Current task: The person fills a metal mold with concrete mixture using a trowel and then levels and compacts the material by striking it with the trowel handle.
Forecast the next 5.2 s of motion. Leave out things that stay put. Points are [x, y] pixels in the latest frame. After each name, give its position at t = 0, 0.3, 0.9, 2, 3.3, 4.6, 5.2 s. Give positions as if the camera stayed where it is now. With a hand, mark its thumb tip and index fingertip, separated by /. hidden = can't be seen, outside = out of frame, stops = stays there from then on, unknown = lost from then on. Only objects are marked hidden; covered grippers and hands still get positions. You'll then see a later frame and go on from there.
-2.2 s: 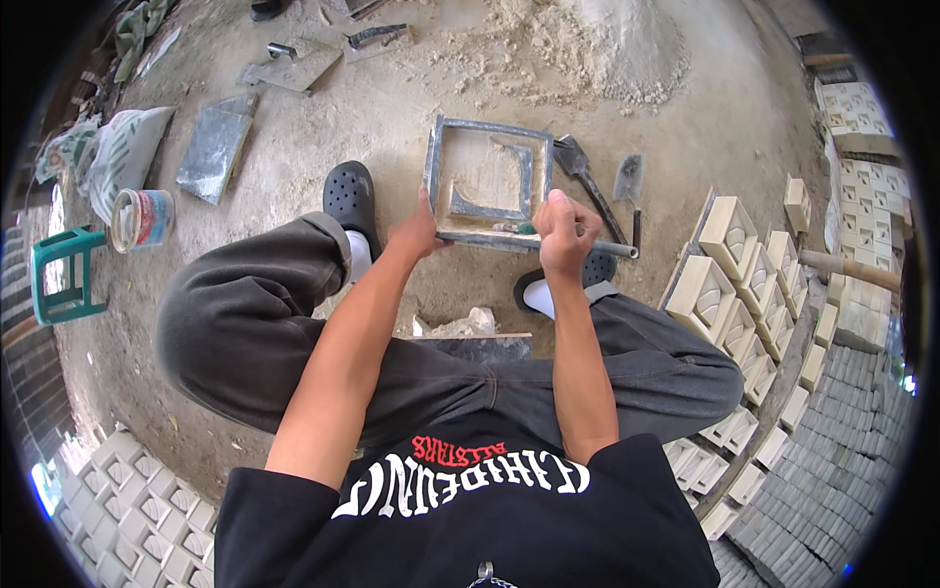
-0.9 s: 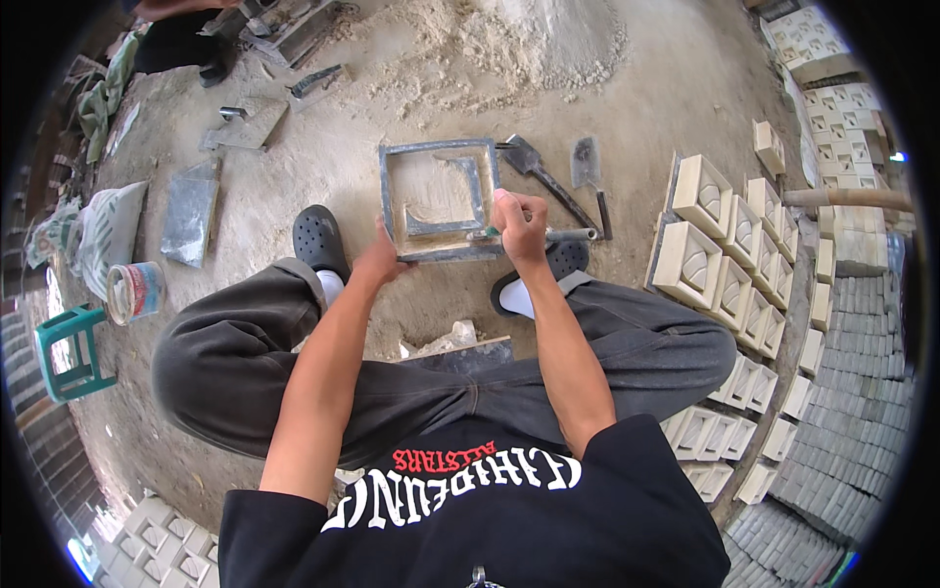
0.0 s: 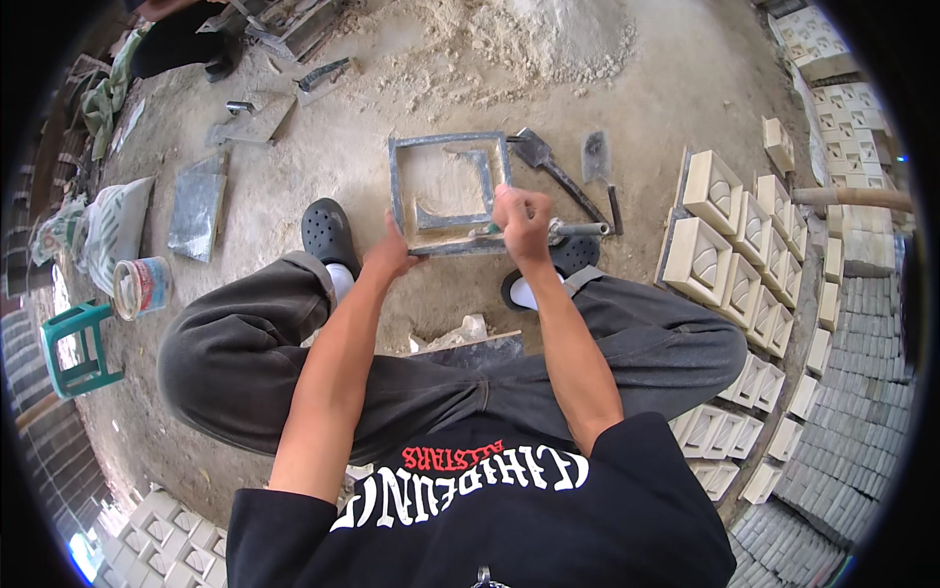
small green-handled hammer: [493, 228] [506, 228] [529, 221] [524, 216] [529, 214] [524, 172] [521, 155]
left hand: [421, 258]/[388, 210] [426, 258]/[391, 210] [455, 266]/[419, 195] [444, 219]/[416, 184] [420, 209]/[397, 187] unknown
right hand: [504, 188]/[512, 223] [523, 188]/[530, 222] [575, 177]/[565, 216] [563, 184]/[553, 222] [553, 177]/[548, 216] [554, 128]/[545, 166] [542, 103]/[537, 140]

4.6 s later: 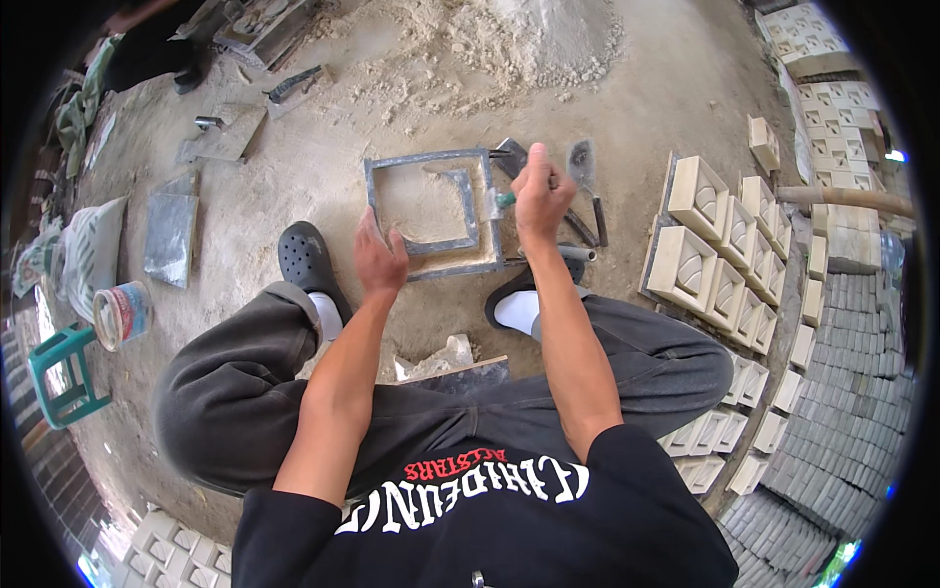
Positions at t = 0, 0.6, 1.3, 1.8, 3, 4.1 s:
small green-handled hammer: [505, 200] [500, 179] [482, 154] [484, 158] [429, 177] [606, 196]
right hand: [539, 151]/[528, 192] [526, 123]/[519, 163] [495, 90]/[499, 122] [503, 104]/[502, 139] [435, 126]/[448, 158] [664, 191]/[656, 199]

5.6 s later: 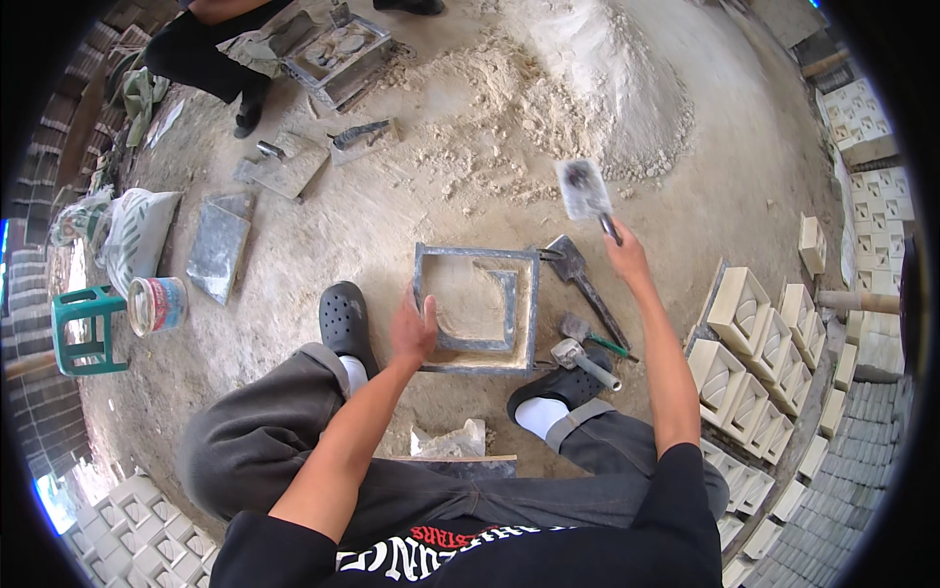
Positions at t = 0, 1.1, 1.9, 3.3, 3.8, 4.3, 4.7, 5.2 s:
square-bladed trowel with black handle: [587, 196] [507, 145] [485, 327] [496, 348] [504, 346] [521, 350] [544, 369] [555, 359]
left hand: [426, 300]/[410, 283] [430, 303]/[407, 283] [423, 284]/[418, 256] [445, 277]/[443, 259] [432, 273]/[435, 262] [452, 289]/[450, 260] [484, 323]/[471, 279] [490, 332]/[478, 278]
right hand: [601, 236]/[605, 221] [535, 174]/[541, 158] [536, 330]/[527, 308] [552, 352]/[541, 330] [554, 349]/[542, 326] [572, 364]/[562, 340] [598, 380]/[591, 354] [608, 370]/[599, 346]

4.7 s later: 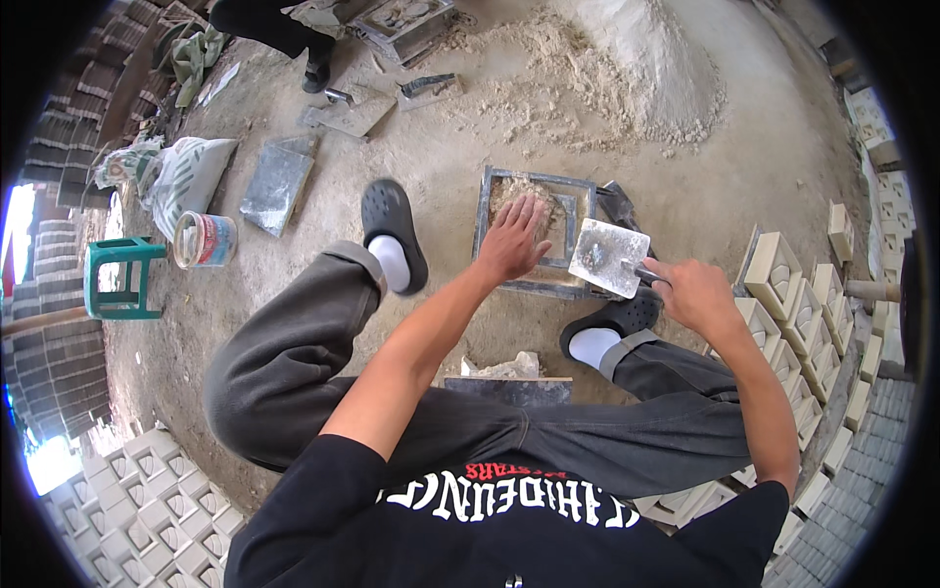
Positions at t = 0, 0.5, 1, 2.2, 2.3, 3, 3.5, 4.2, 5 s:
square-bladed trowel with black handle: [615, 260] [623, 249] [629, 247] [621, 241] [621, 242] [620, 222] [538, 134] [518, 101] [558, 87]
left hand: [549, 247]/[538, 206] [554, 259]/[543, 209] [539, 238]/[532, 198] [493, 202]/[502, 195] [490, 201]/[502, 191] [504, 206]/[502, 192] [525, 218]/[514, 182] [527, 228]/[513, 189] [528, 226]/[515, 187]
right hand: [660, 286]/[652, 264] [669, 277]/[660, 256] [672, 276]/[664, 256] [665, 273]/[660, 251] [664, 273]/[659, 251] [667, 258]/[662, 234] [566, 156]/[567, 146] [541, 114]/[544, 109] [577, 100]/[582, 96]

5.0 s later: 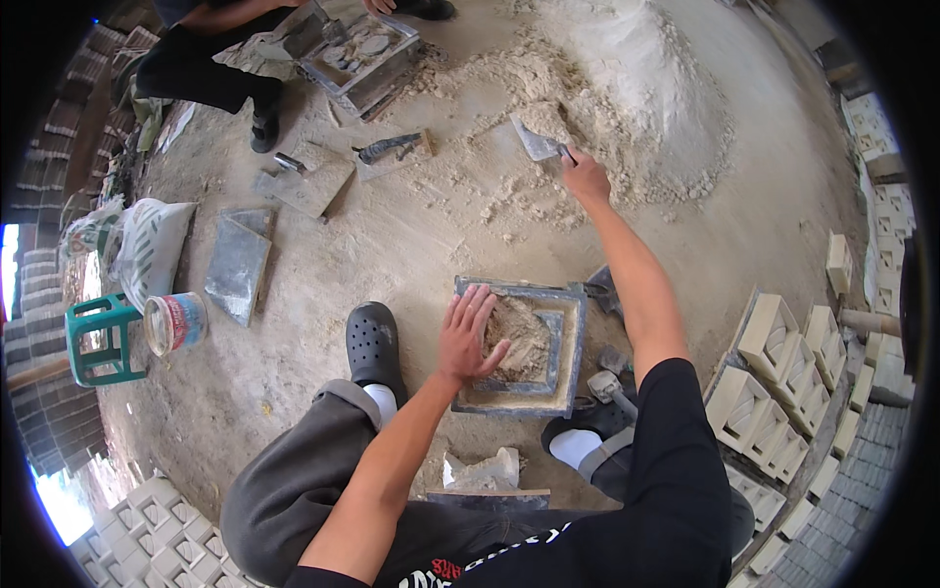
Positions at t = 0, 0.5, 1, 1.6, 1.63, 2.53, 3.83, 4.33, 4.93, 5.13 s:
square-bladed trowel with black handle: [543, 140] [613, 268] [607, 373] [601, 357] [600, 356] [598, 370] [652, 386] [650, 398] stops
left hand: [506, 340]/[491, 294] [509, 328]/[491, 282] [559, 359]/[546, 293] [564, 355]/[553, 291] [564, 355]/[554, 291] [550, 320]/[557, 278] [538, 329]/[536, 286] [519, 357]/[522, 313] [515, 323]/[506, 304] [512, 321]/[500, 308]
right hand: [566, 158]/[572, 149] [667, 303]/[662, 280] [656, 390]/[647, 373] [653, 373]/[642, 355] [652, 374]/[641, 355] [639, 398]/[629, 382] [663, 447]/[671, 420] [662, 455]/[668, 429] stops

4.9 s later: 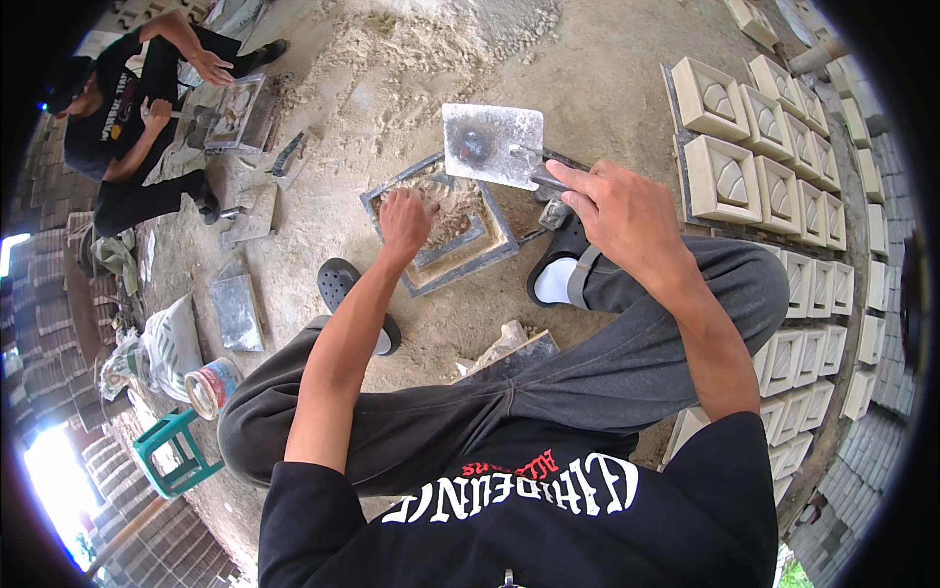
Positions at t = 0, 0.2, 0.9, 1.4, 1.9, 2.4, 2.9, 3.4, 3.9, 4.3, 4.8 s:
square-bladed trowel with black handle: [501, 148] [503, 148] [501, 153] [499, 155] [499, 155] [475, 127] [387, 76] [389, 62] [432, 100] [453, 200] [444, 221]
left hand: [436, 206]/[421, 198] [432, 206]/[420, 204] [427, 211]/[419, 207] [497, 233]/[470, 189] [498, 218]/[481, 192] [494, 214]/[487, 206] [503, 229]/[504, 219] [507, 237]/[509, 225] [480, 245]/[463, 215] [391, 273]/[390, 279] [402, 282]/[435, 265]
right hand: [573, 197]/[558, 167] [573, 198]/[558, 168] [572, 196]/[559, 170] [570, 198]/[557, 171] [575, 196]/[563, 168] [528, 139]/[522, 121] [403, 83]/[409, 77] [409, 66]/[415, 59] [486, 97]/[482, 84] [510, 183]/[498, 169] [502, 196]/[486, 190]

